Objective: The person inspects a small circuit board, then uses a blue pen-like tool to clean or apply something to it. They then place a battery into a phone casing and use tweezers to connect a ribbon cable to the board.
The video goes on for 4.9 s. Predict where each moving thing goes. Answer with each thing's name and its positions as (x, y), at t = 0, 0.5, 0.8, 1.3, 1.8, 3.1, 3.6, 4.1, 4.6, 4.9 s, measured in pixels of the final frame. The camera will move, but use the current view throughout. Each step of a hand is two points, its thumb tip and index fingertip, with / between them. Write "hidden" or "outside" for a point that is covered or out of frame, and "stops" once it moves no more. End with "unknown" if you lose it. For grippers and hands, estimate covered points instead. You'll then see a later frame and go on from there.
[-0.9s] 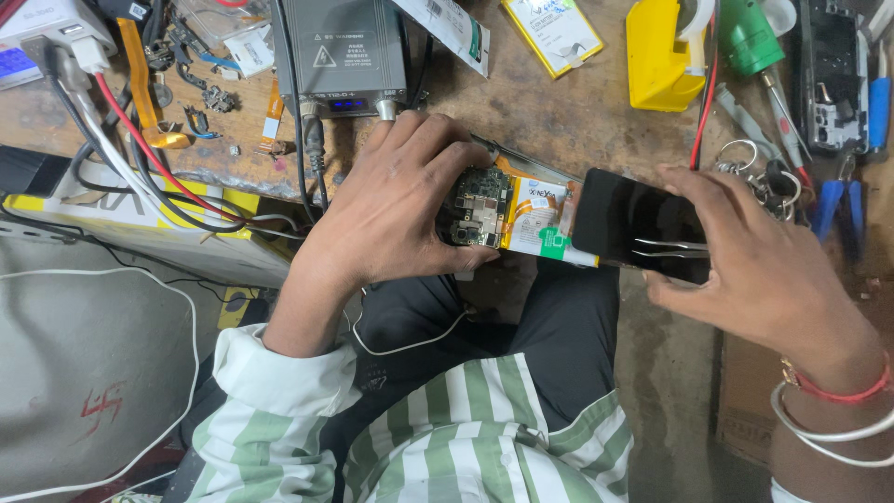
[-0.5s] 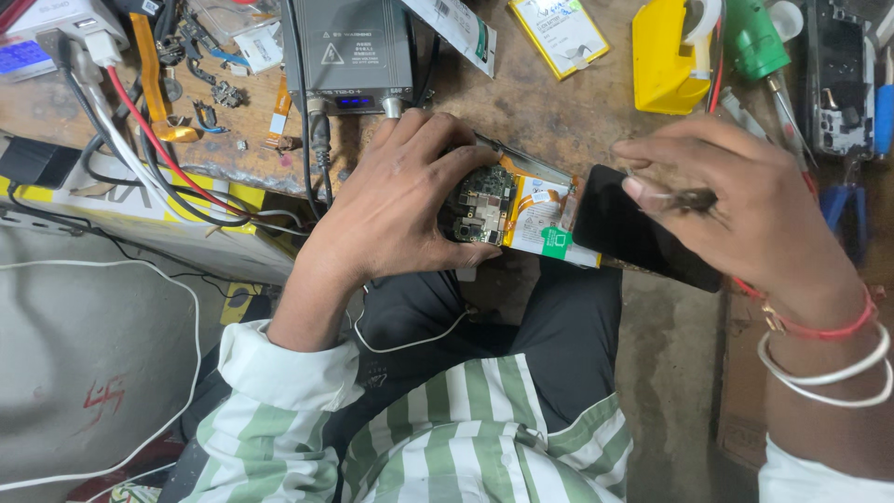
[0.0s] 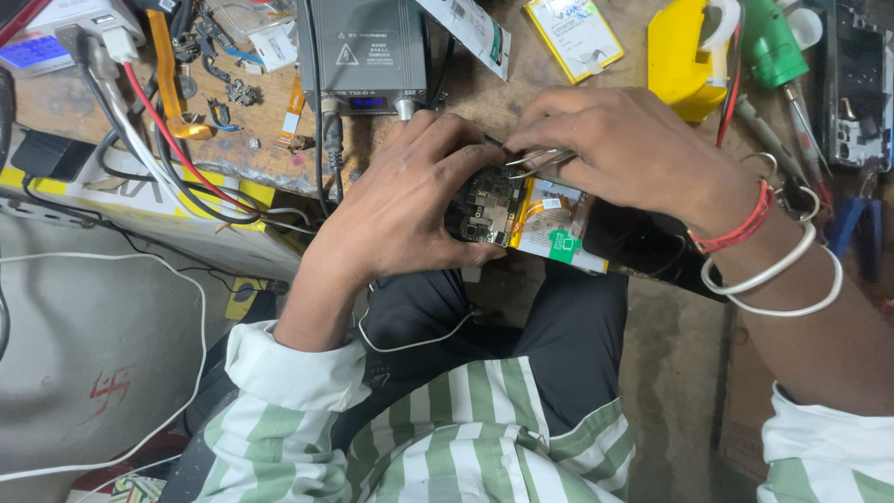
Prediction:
curved metal tweezers: (548, 159) (563, 162) (564, 161) (567, 161) (567, 160) (563, 119) (558, 123) (549, 118) (551, 100) (544, 103)
left hand: (489, 252)/(501, 152) (485, 249)/(498, 150) (485, 249)/(496, 143) (475, 234)/(499, 130) (472, 235)/(493, 139) (477, 243)/(505, 150) (474, 241)/(497, 154) (476, 241)/(495, 155) (475, 234)/(502, 149) (472, 232)/(503, 149)
right hand: (562, 166)/(516, 143) (582, 170)/(538, 152) (585, 166)/(536, 145) (584, 162)/(543, 143) (563, 168)/(549, 143) (545, 167)/(539, 159) (549, 171)/(539, 155) (547, 171)/(541, 154) (541, 160)/(537, 143) (549, 151)/(540, 130)

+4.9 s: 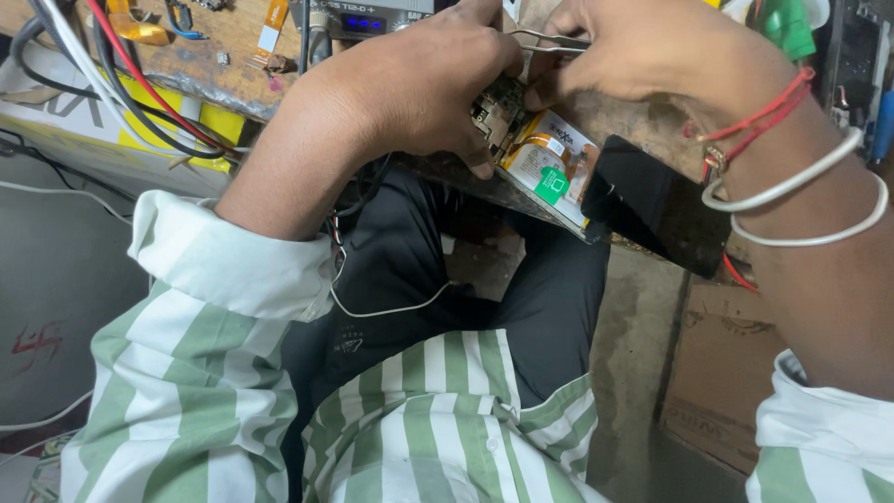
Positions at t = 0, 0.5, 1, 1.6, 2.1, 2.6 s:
opened phone with circuit board and battery: (535, 148) (541, 151) (545, 146) (551, 153) (549, 152) (568, 168)
black phone screen: (657, 207) (657, 207) (669, 200) (679, 121) (615, 83) (607, 132)
curved metal tweezers: (562, 43) (574, 47) (701, 222) (702, 136) (629, 76) hidden
left hand: (475, 172)/(518, 80) (479, 170)/(507, 79) (483, 167)/(514, 75) (484, 173)/(525, 73) (480, 170)/(525, 69) (512, 207)/(495, 148)
right hand: (561, 97)/(553, 76) (567, 89)/(561, 55) (642, 263)/(694, 144) (688, 174)/(690, 38) (653, 99)/(635, 27) (687, 320)/(691, 289)

